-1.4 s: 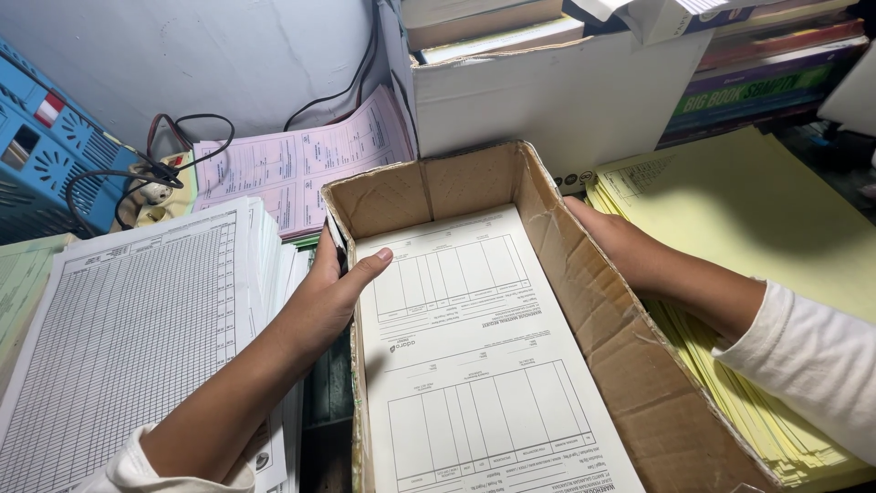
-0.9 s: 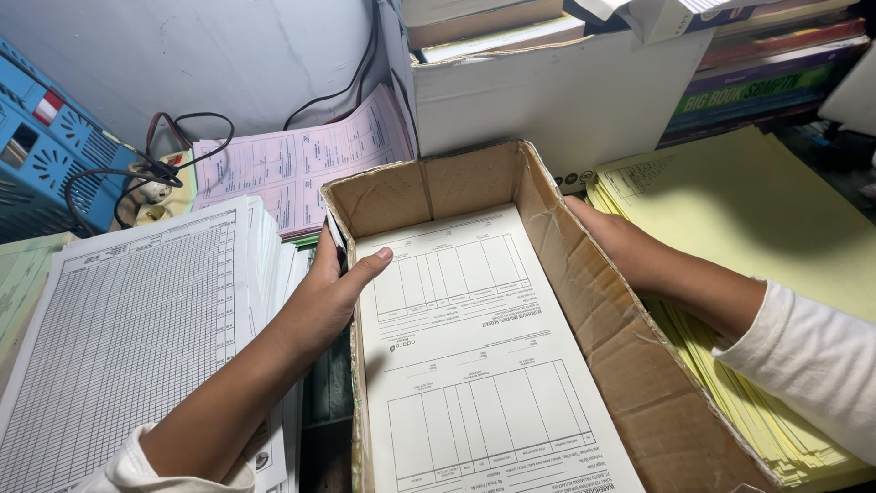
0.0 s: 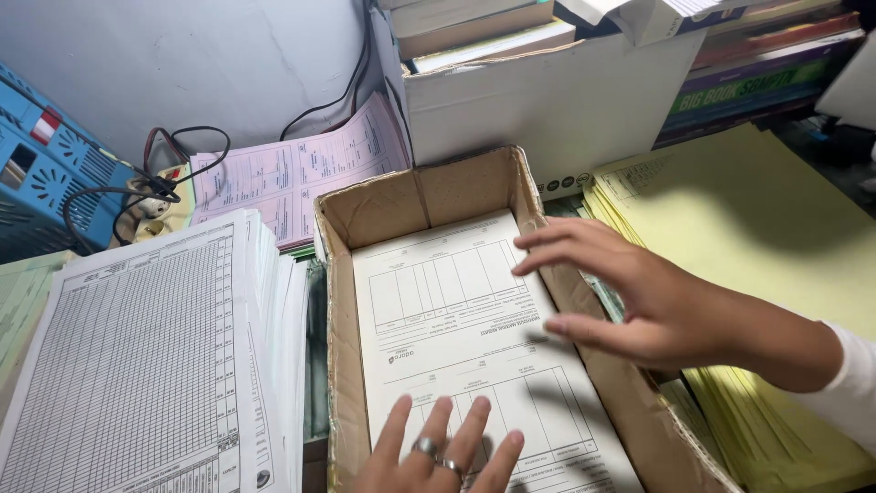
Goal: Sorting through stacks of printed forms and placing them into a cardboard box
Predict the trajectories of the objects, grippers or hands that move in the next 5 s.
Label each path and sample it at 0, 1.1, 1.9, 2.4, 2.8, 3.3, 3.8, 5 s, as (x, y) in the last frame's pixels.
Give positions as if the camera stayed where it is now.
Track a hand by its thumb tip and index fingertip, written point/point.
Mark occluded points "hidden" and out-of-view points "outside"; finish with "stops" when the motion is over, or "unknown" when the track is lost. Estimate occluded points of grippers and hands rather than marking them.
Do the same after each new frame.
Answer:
yellow paper sheet with a printed corner: (760, 253) (760, 253) (799, 288) (805, 288) (810, 285) (819, 269) (613, 300) (498, 377)
left hand: (518, 489)/(516, 426) (691, 305)/(687, 287) (693, 273)/(710, 266) (691, 280)/(687, 292) (688, 284)/(683, 297) (768, 274)/(750, 282) (495, 304)/(510, 299) outside/(455, 462)
right hand: (554, 330)/(517, 283) (720, 281)/(726, 281) (807, 173)/(809, 160) (784, 182)/(785, 165) (779, 189)/(778, 167) (774, 209)/(771, 188) (754, 477)/(660, 354) outside/(556, 434)

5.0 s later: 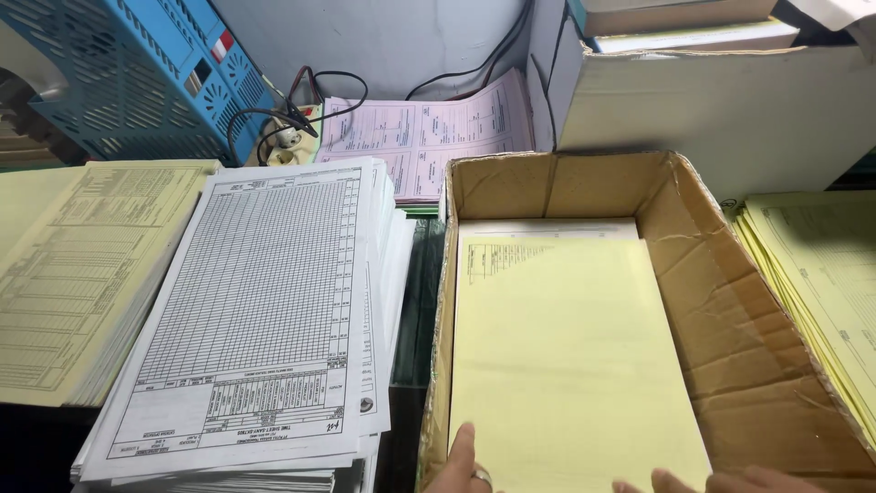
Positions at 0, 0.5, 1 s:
yellow paper sheet with a printed corner: (572, 383) (568, 364) (568, 362)
left hand: (472, 491)/(500, 450) (493, 454)/(506, 410) (520, 444)/(536, 421)
right hand: outside/(630, 460) (654, 486)/(616, 439) (769, 243)/(735, 214)

